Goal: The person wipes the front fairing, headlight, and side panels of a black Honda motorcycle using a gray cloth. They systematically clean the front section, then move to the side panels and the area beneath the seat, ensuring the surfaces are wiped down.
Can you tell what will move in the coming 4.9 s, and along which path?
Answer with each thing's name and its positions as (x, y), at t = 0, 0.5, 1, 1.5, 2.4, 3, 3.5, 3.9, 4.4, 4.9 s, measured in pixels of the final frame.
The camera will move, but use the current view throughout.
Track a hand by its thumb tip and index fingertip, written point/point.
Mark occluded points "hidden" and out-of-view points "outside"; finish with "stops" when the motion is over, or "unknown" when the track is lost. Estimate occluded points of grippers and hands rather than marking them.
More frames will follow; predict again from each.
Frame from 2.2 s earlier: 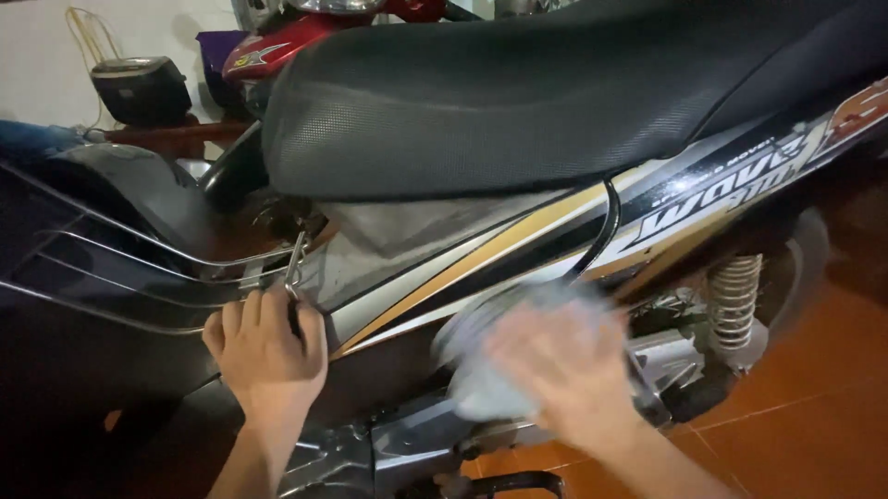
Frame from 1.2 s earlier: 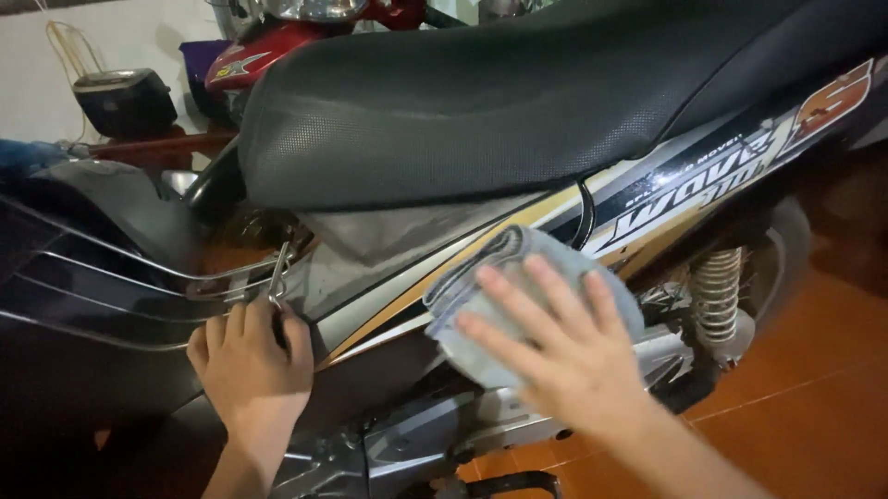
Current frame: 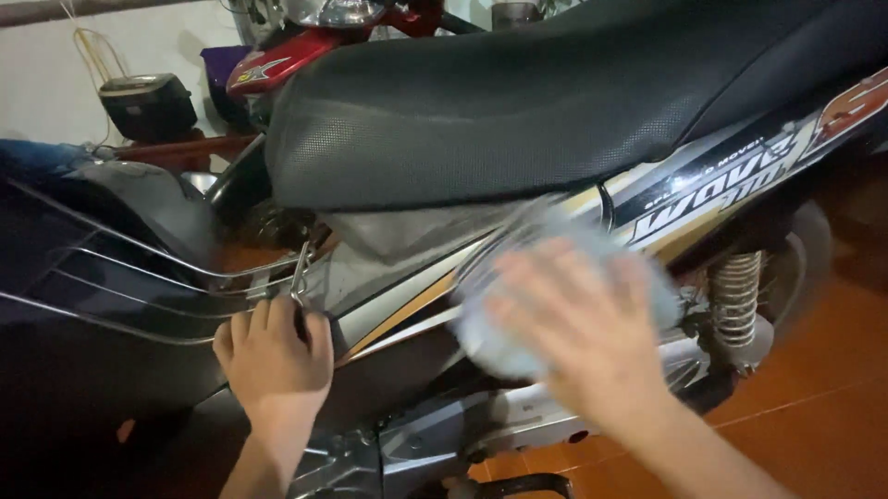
gray cleaning cloth: (558, 288) (548, 299) (576, 314) (665, 231) (679, 213) (615, 253) (561, 285) (572, 282) (554, 314) (611, 283)
right hand: (554, 317)/(514, 283) (545, 326)/(502, 293) (553, 329)/(531, 312) (634, 268)/(629, 237) (618, 264)/(644, 279) (584, 309)/(580, 253) (535, 324)/(520, 277) (536, 314)/(522, 285) (572, 318)/(520, 305) (576, 301)/(567, 276)

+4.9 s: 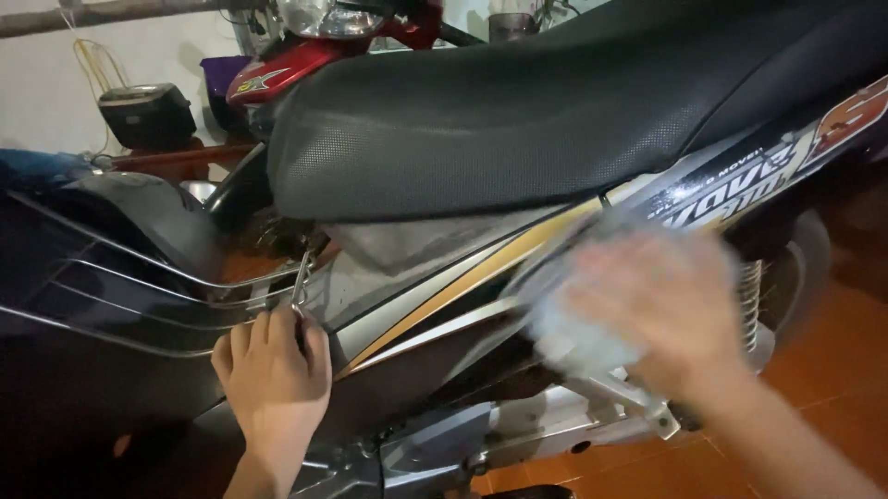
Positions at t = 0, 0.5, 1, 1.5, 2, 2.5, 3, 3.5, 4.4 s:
gray cleaning cloth: (617, 291) (672, 229) (719, 208) (649, 245) (573, 318) (404, 342) (393, 342) (412, 333) (437, 358)
left hand: (306, 323)/(298, 329) (303, 321)/(296, 333) (307, 319)/(296, 332) (307, 324)/(295, 328) (531, 376)/(537, 307) (461, 374)/(420, 323) (455, 378)/(444, 330) (460, 365)/(466, 319) (475, 389)/(502, 342)
right hand: (582, 309)/(574, 284) (622, 282)/(629, 233) (686, 250)/(674, 213) (603, 310)/(600, 245) (630, 383)/(573, 269) (591, 334)/(627, 226) (569, 357)/(625, 224) (569, 356)/(621, 223) (588, 351)/(668, 209)

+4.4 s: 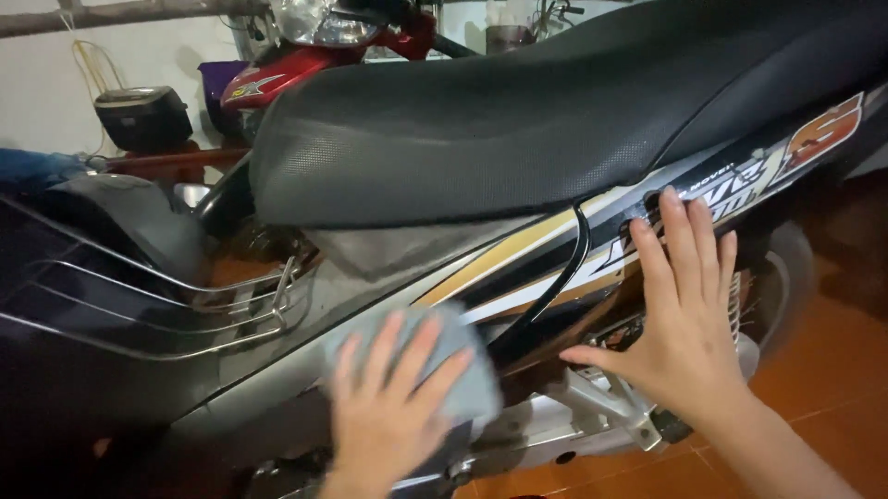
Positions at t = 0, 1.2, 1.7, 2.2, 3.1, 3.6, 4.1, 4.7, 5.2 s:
gray cleaning cloth: (413, 367) (433, 332) (425, 336) (361, 379) (402, 368) (381, 390) (394, 361) (339, 380) (326, 387)
left hand: (452, 398)/(477, 351) (461, 373)/(487, 319) (454, 381)/(480, 324) (405, 398)/(424, 363) (437, 400)/(460, 352) (419, 420)/(440, 374) (435, 397)/(454, 351) (386, 411)/(386, 363) (366, 422)/(371, 373)
right hand: (564, 361)/(636, 221) (531, 369)/(576, 238) (537, 377)/(590, 230) (535, 374)/(583, 233) (538, 373)/(582, 234) (537, 375)/(581, 236) (536, 375)/(585, 234) (537, 372)/(586, 234) (535, 373)/(578, 235)

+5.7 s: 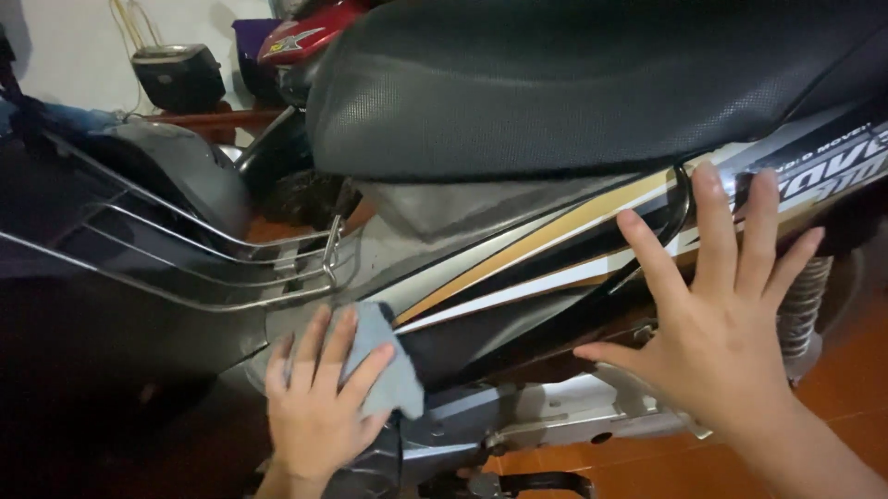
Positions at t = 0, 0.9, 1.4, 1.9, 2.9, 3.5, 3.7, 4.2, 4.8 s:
gray cleaning cloth: (347, 363) (343, 353) (365, 327) (357, 341) (438, 308) (411, 353) (418, 359) (500, 332) (516, 321)
left hand: (389, 394)/(395, 342) (387, 386)/(390, 332) (407, 375)/(398, 307) (400, 376)/(404, 319) (464, 346)/(466, 294) (452, 386)/(472, 335) (466, 387)/(477, 332) (533, 389)/(560, 314) (545, 374)/(577, 304)
right hand: (580, 361)/(621, 214) (600, 375)/(623, 275) unknown

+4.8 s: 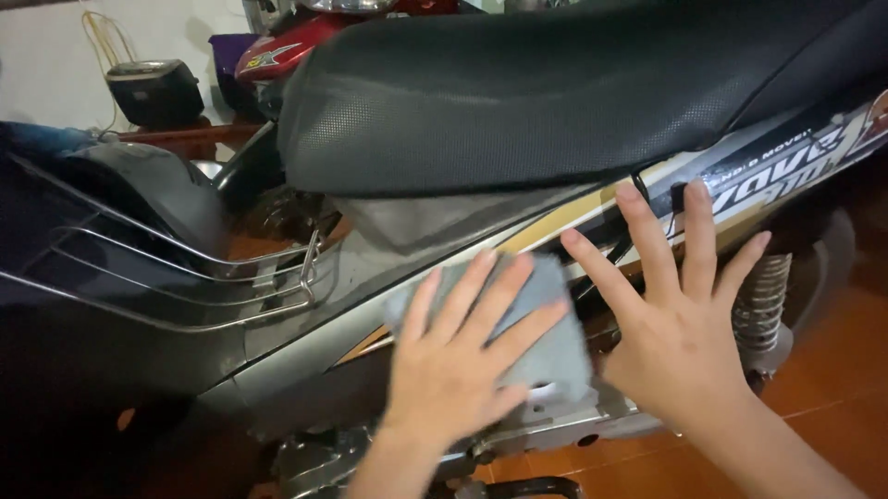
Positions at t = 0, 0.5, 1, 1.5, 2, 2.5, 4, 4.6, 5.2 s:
gray cleaning cloth: (493, 324) (453, 308) (424, 320) (437, 307) (403, 328) (367, 356) (315, 403) (403, 384) (485, 341)
left hand: (523, 375)/(549, 305) (478, 367)/(496, 288) (455, 373)/(460, 297) (451, 360)/(463, 288) (439, 364)/(436, 313) (407, 391)/(413, 338) (357, 425)/(369, 382) (436, 420)/(457, 366) (507, 392)/(536, 325)
right hand: (614, 332)/(567, 231) (556, 361)/(565, 231) (551, 360)/(565, 232) (552, 361)/(571, 229) (549, 363)/(590, 221) (551, 359)/(589, 225) (548, 359)/(585, 224) (548, 359)/(586, 226) (564, 356)/(591, 230)

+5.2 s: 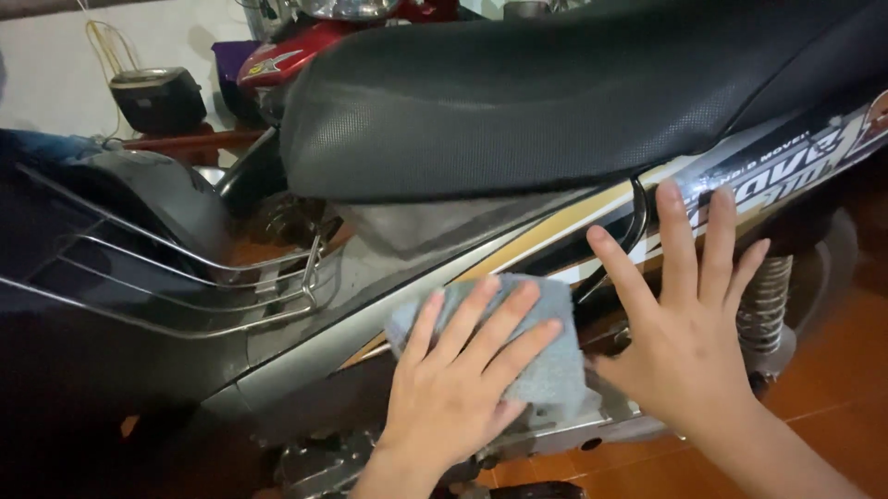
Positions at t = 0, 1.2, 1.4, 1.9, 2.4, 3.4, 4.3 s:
gray cleaning cloth: (488, 344) (321, 380) (266, 390) (285, 382) (360, 407) (570, 266) (603, 267)
left hand: (511, 395)/(540, 327) (353, 426)/(362, 356) (323, 427)/(298, 364) (341, 419)/(316, 361) (399, 434)/(408, 383) (584, 318)/(592, 229) (302, 311)/(285, 319)
right hand: (568, 359)/(593, 232) (563, 365)/(592, 230) (560, 363)/(591, 230) (558, 361)/(591, 229) (554, 363)/(588, 230) (512, 360)/(527, 247) (536, 319)/(562, 235)

